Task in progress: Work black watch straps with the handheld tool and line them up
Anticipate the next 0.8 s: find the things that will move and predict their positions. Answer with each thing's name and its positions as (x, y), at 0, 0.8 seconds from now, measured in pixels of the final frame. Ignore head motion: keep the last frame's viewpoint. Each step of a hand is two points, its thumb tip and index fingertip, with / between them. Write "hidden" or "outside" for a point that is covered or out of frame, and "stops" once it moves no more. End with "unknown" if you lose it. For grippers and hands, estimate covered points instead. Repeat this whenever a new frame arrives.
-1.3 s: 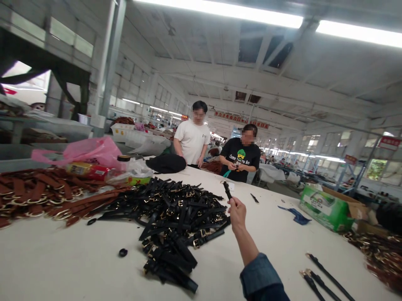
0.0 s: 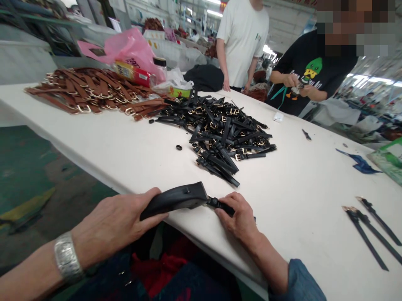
black handheld electric trimmer: (176, 199) (184, 203)
left hand: (159, 210)/(155, 208) (173, 217)/(162, 215)

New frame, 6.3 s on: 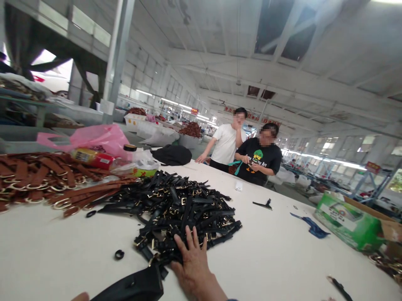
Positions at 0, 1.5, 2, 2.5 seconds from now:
right hand: (171, 263)/(173, 238) outside outside outside

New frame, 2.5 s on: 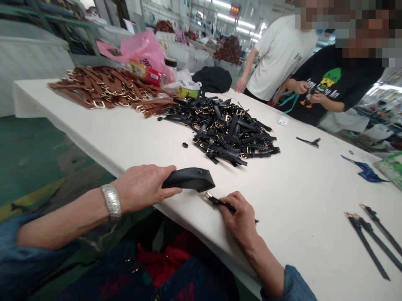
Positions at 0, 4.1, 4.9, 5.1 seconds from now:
black handheld electric trimmer: (188, 179) (185, 194) (188, 196) (180, 199)
black strap with gold buckle: (228, 207) (307, 137) stops
left hand: (180, 189)/(170, 183) (164, 199)/(170, 190) (177, 202)/(172, 197) (166, 203)/(159, 200)
right hand: (223, 205)/(216, 203) (221, 216)/(222, 193) (223, 216)/(224, 197) (223, 216)/(221, 205)

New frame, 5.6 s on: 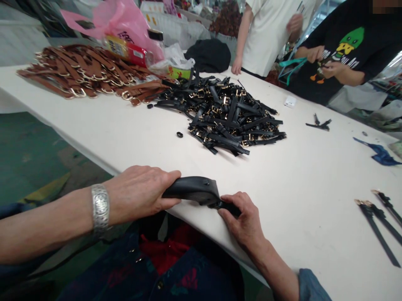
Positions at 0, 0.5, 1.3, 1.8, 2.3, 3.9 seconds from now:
black handheld electric trimmer: (190, 189) (175, 198) (176, 196) hidden hidden (178, 201)
black strap with gold buckle: (230, 208) (214, 201) (213, 201) (209, 202) (212, 199) (224, 212)
left hand: (174, 197)/(167, 192) (164, 206)/(155, 203) (161, 205)/(155, 202) unknown
right hand: (224, 208)/(219, 201) (220, 200)/(212, 205) (220, 197)/(214, 200) (217, 204)/(212, 208) (218, 201)/(215, 201) (222, 212)/(217, 212)

